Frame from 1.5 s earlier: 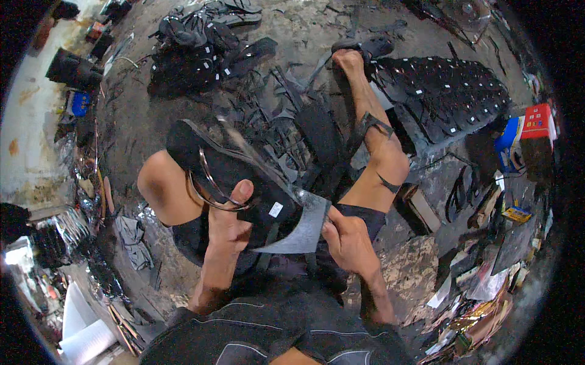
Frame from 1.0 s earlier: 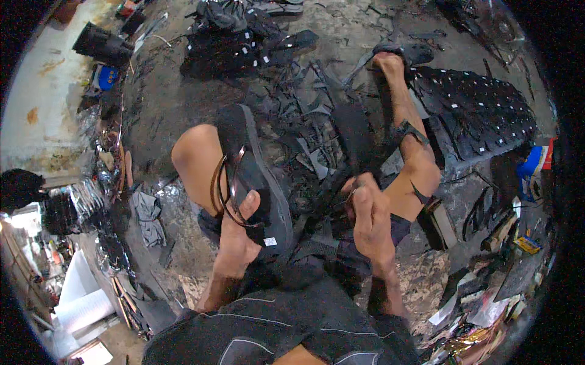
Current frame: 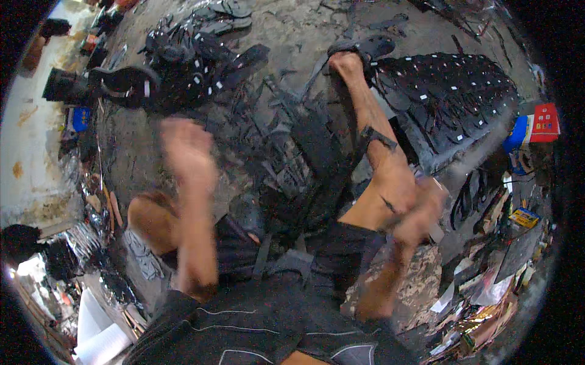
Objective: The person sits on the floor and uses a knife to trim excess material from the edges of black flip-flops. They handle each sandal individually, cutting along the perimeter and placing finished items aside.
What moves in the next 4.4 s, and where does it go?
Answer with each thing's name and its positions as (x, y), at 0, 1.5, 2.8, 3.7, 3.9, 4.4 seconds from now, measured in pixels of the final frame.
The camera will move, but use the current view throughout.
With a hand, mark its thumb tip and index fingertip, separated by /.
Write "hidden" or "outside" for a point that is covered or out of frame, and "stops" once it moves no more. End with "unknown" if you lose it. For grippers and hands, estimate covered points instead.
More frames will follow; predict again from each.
long knife: (462, 169) (237, 192) (237, 203) (289, 216) (292, 211) (219, 178)
black flip-flop: hidden (222, 195) (228, 268) (191, 191) (201, 190) (205, 196)
left hand: (182, 131)/(189, 122) (227, 218)/(229, 203) (219, 234)/(216, 216) (218, 196)/(221, 180) (241, 211)/(235, 193) (242, 233)/(227, 201)
right hand: (416, 183)/(414, 176) (273, 230)/(283, 224) (280, 244)/(286, 233) (316, 262)/(312, 251) (313, 258)/(322, 254) (266, 221)/(271, 209)

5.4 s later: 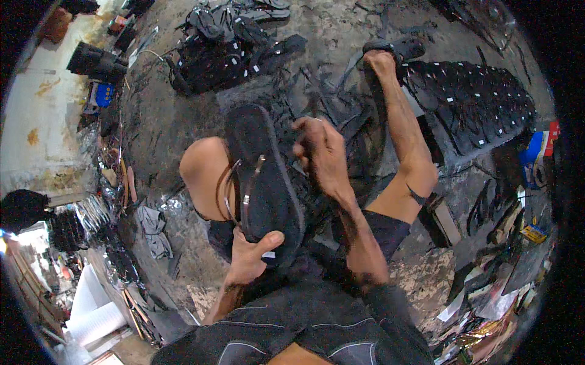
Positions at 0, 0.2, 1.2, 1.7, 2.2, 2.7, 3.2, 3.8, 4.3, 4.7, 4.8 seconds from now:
long knife: (308, 111) (320, 102) (259, 169) (311, 122) (277, 178) (463, 203) (426, 228) (440, 226) (453, 232) (454, 240) (419, 228)
black flip-flop: (263, 182) (281, 193) (262, 223) (237, 123) (248, 169) hidden hidden hidden hidden hidden hidden
long sheet of joined flip-flops: (471, 86) (471, 86) (471, 86) (471, 86) (471, 86) (471, 86) (451, 78) (458, 67) (432, 103) (435, 104) (438, 91)
gray rubber offcut strip: hidden hidden hidden hidden hidden hidden (386, 81) (390, 31) (299, 49) (338, 49) (316, 51)
black flip-flop: hidden hidden hidden hidden hidden hidden hidden hidden (309, 56) (344, 60) (331, 58)
black flip-flop: hidden hidden hidden hidden hidden hidden hidden hidden (341, 74) (365, 78) (357, 72)
left hand: (277, 236)/(265, 216) (279, 202)/(261, 173) (268, 191)/(267, 170) (249, 118)/(260, 108) (280, 202)/(273, 182) (239, 21)/(245, 23) (407, 85)/(405, 95) (423, 59)/(422, 60) (341, 91)/(333, 77) (366, 87)/(350, 63) (358, 84)/(339, 68)
right hand: (309, 129)/(301, 139) (282, 148)/(289, 137) (301, 172)/(313, 169) (331, 187)/(330, 192) (324, 209)/(328, 204) (435, 231)/(438, 226) (418, 248)/(414, 247) (425, 247)/(423, 247) (432, 250)/(444, 247) (427, 252)/(440, 248) (401, 249)/(415, 244)

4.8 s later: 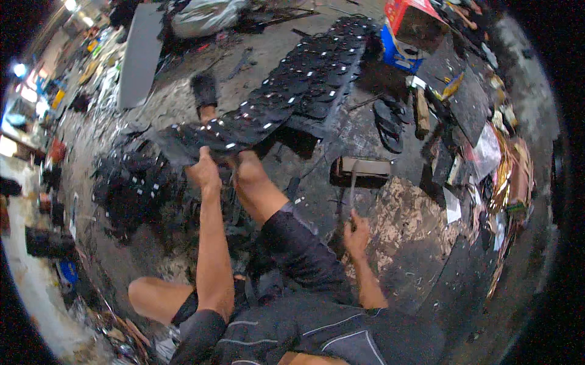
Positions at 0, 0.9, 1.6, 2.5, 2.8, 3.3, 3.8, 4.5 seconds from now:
long knife: (353, 193) (241, 234) (189, 216) (289, 165) (234, 226) (210, 226) (197, 214) (172, 189)
long sheet of joined flip-flops: (270, 99) (244, 140) (241, 145) (229, 142) (219, 149) (216, 148) (217, 148) (230, 134)
gray rubber offcut strip: (174, 148) (188, 222) (181, 242) hidden hidden hidden hidden hidden
black flip-flop: (192, 142) (208, 201) (208, 211) (177, 208) (181, 219) (182, 221) (184, 221) (202, 258)
black flip-flop: (215, 137) (226, 180) (222, 187) (194, 187) (194, 197) (193, 194) (194, 194) hidden
left hand: (209, 147)/(196, 147) (204, 227)/(214, 237) (190, 260)/(198, 264) (194, 209)/(199, 208) (189, 223)/(202, 232) (195, 227)/(206, 233) (194, 226)/(205, 233) (169, 252)/(173, 244)
right hand: (355, 220)/(361, 206) (257, 254)/(269, 258) (214, 241)/(215, 230) (287, 204)/(287, 206) (242, 241)/(252, 245) (225, 237)/(238, 243) (208, 229)/(207, 217) (176, 233)/(179, 225)

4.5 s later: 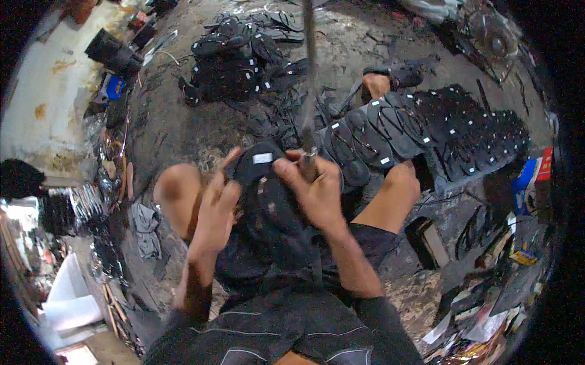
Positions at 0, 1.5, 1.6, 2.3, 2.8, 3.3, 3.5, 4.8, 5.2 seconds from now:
long knife: (309, 119) (317, 203) (320, 232) (279, 189) (272, 184) (316, 126) (293, 138) (313, 174) (310, 225)
black flip-flop: (274, 208) (246, 149) (254, 159) (251, 189) (253, 191) (265, 201) (250, 225) (233, 96) (242, 165)
left hand: (251, 181)/(256, 169) (266, 168)/(262, 157) (272, 176)/(266, 162) (260, 221)/(254, 206) (258, 225)/(251, 209) (266, 235)/(250, 204) (241, 185)/(246, 173) (217, 172)/(210, 155) (252, 172)/(256, 162)
right hand: (274, 165)/(280, 156) (335, 256)/(330, 252) (331, 271)/(330, 269) (292, 206)/(293, 206) (297, 224)/(302, 223) (279, 157)/(276, 158) (290, 206)/(290, 193) (326, 164)/(313, 173) (327, 268)/(326, 265)

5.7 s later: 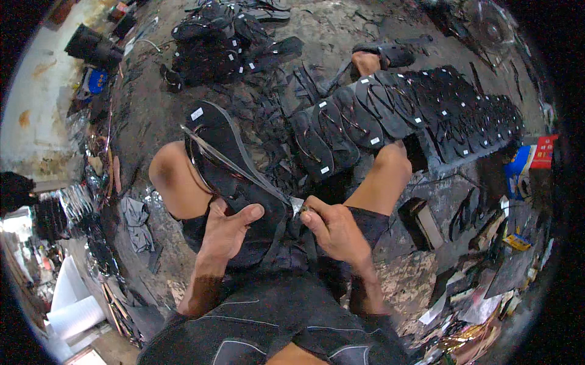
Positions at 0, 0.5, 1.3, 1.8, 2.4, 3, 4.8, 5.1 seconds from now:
long knife: (261, 182) (468, 159) (457, 172) (444, 222) (327, 180) (322, 159) (297, 240) (272, 175)
long sheet of joined flip-flops: (402, 103) (402, 103) (416, 132) (424, 127) (412, 129) (408, 131) (419, 125) (419, 125)
black flip-flop: (229, 164) (200, 37) hidden hidden hidden hidden hidden hidden
black flip-flop: (313, 146) (313, 146) (300, 97) (308, 105) (316, 116) (319, 116) (233, 246) (238, 227)
left hand: (259, 209)/(249, 182) (204, 94)/(217, 91) (305, 120)/(299, 119) (329, 119)/(325, 118) (312, 128)/(311, 144) (315, 134)/(312, 145) (232, 183)/(246, 182) (252, 191)/(255, 173)
right hand: (305, 214)/(310, 213) (437, 161)/(431, 164) (438, 165)/(434, 173) (428, 228)/(424, 227) (320, 199)/(320, 203) (315, 161)/(317, 165) (319, 267)/(320, 265) (305, 189)/(314, 191)

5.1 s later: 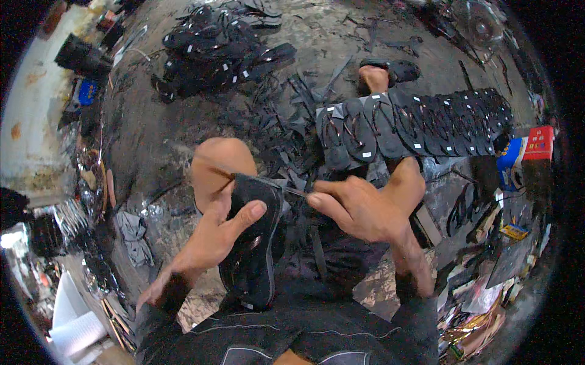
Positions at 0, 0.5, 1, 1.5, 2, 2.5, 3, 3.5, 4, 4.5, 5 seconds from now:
long knife: (279, 186) (382, 139) (313, 184) (309, 164) (263, 145) (310, 132) (297, 251) (308, 235) (321, 216) (284, 194) (460, 209)
black flip-flop: (251, 242) (229, 134) (258, 167) (252, 168) (247, 174) (271, 219) (254, 254) (268, 234) (254, 172) (252, 193) hidden
left hand: (262, 204)/(261, 185) (226, 143)/(231, 129) (282, 187)/(278, 166) (265, 202)/(267, 186) (251, 192)/(250, 184) (257, 183)/(255, 164) (241, 209)/(249, 204) (250, 199)/(248, 186) (268, 183)/(267, 166) (278, 235)/(271, 211) (330, 141)/(318, 144)
right hand: (313, 199)/(320, 200) (375, 159)/(357, 155) (342, 223)/(346, 222) (313, 187)/(312, 186) (286, 175)/(293, 172) (299, 186)/(303, 172) (323, 281)/(327, 277) (272, 160)/(271, 168) (338, 261)/(336, 255) (313, 219)/(319, 219) (412, 231)/(415, 228)

